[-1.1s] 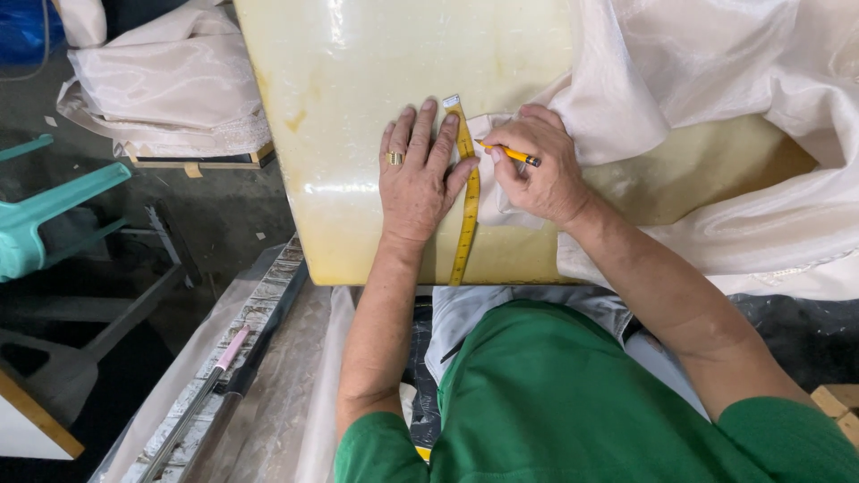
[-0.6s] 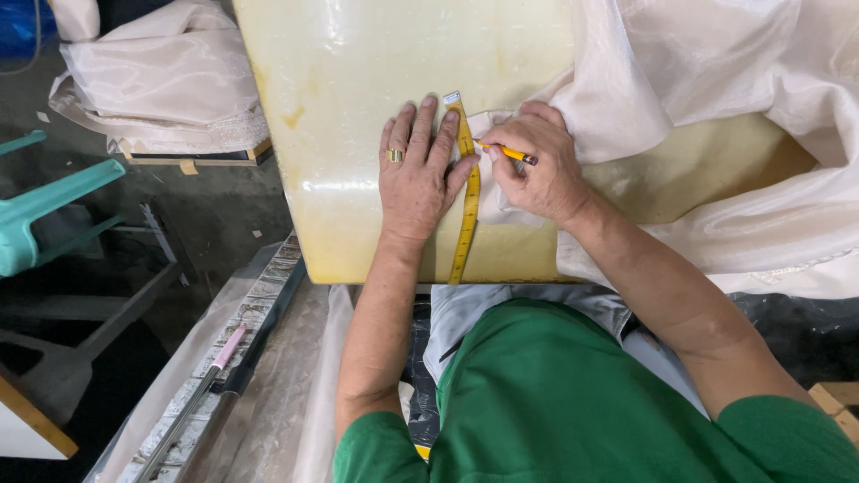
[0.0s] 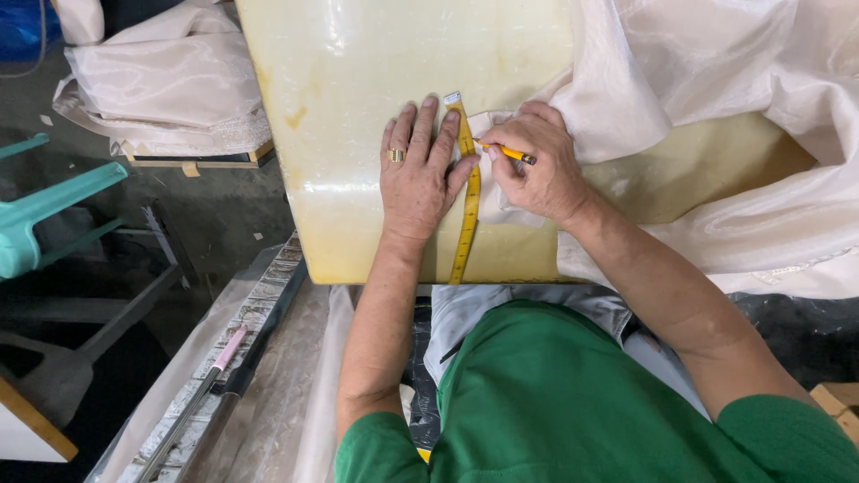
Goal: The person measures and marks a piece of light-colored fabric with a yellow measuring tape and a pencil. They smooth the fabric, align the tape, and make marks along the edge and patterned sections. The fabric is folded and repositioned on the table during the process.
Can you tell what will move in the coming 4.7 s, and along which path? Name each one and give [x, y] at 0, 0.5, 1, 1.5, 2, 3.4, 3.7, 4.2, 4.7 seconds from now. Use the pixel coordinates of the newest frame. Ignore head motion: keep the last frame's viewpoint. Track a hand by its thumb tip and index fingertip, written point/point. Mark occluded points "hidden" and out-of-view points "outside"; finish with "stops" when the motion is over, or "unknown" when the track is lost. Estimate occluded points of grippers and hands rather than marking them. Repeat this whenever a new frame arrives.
yellow measuring tape: [471, 201] [467, 205] [467, 204] [464, 213] [414, 238] [747, 376] outside [721, 365] [787, 423]
yellow pencil: [507, 152] [506, 152] [504, 150] [521, 161] [595, 294] [810, 296] stops
left hand: [482, 156]/[456, 110] [468, 160]/[439, 118] [470, 159]/[438, 117] [461, 155]/[437, 123] [407, 241]/[407, 217] [498, 382]/[488, 329] unknown
right hand: [488, 147]/[484, 143] [486, 148]/[482, 142] [485, 146]/[481, 142] [505, 148]/[494, 137] [585, 272]/[583, 262] [858, 477]/[724, 363] outside unknown

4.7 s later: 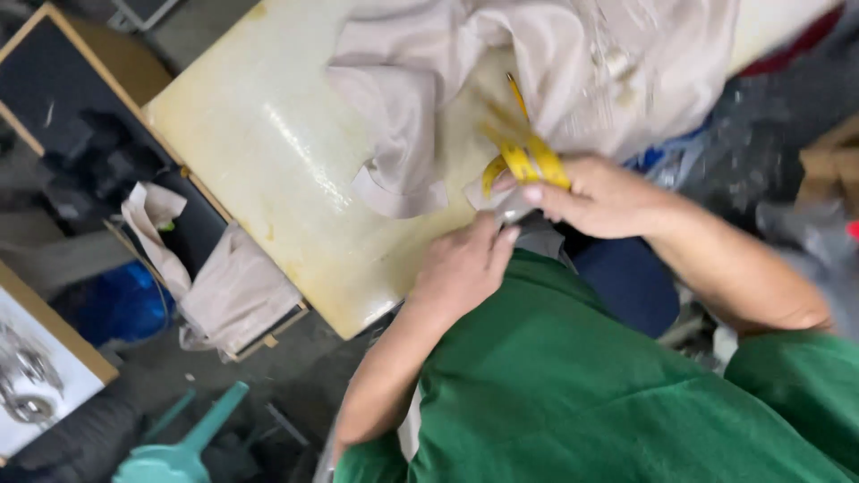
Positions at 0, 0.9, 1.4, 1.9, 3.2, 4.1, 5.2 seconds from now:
yellow measuring tape: [528, 161] [577, 165] [608, 145] [631, 149] [420, 207] [384, 190] [314, 216]
yellow pencil: [518, 98] [509, 91] [604, 117] [633, 121] [389, 261] [375, 227] [270, 251]
pale pink embroidered shirt: [570, 60] [570, 60] [570, 60] [568, 45] [133, 355] [201, 276] [225, 282]
left hand: [510, 238]/[492, 238] [498, 114]/[498, 118] [489, 20]/[482, 20] outside outside [152, 407]/[157, 407] [307, 311]/[288, 294]
right hand: [528, 190]/[529, 194] [550, 179]/[537, 174] [591, 143]/[571, 165] [608, 166]/[593, 185] [411, 234]/[414, 247] [381, 211]/[397, 223] [300, 220]/[324, 248]

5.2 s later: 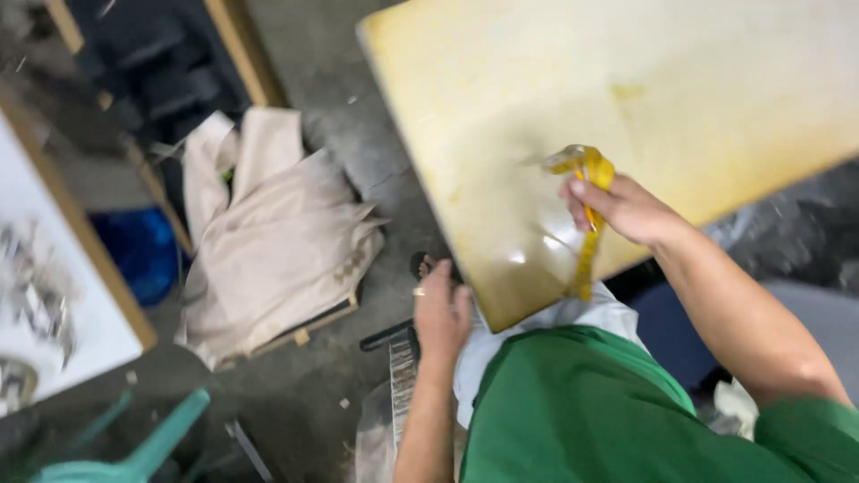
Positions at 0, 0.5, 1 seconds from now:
yellow measuring tape: [596, 181] [827, 116] outside
left hand: [461, 287]/[443, 261] [679, 241]/[669, 237] outside

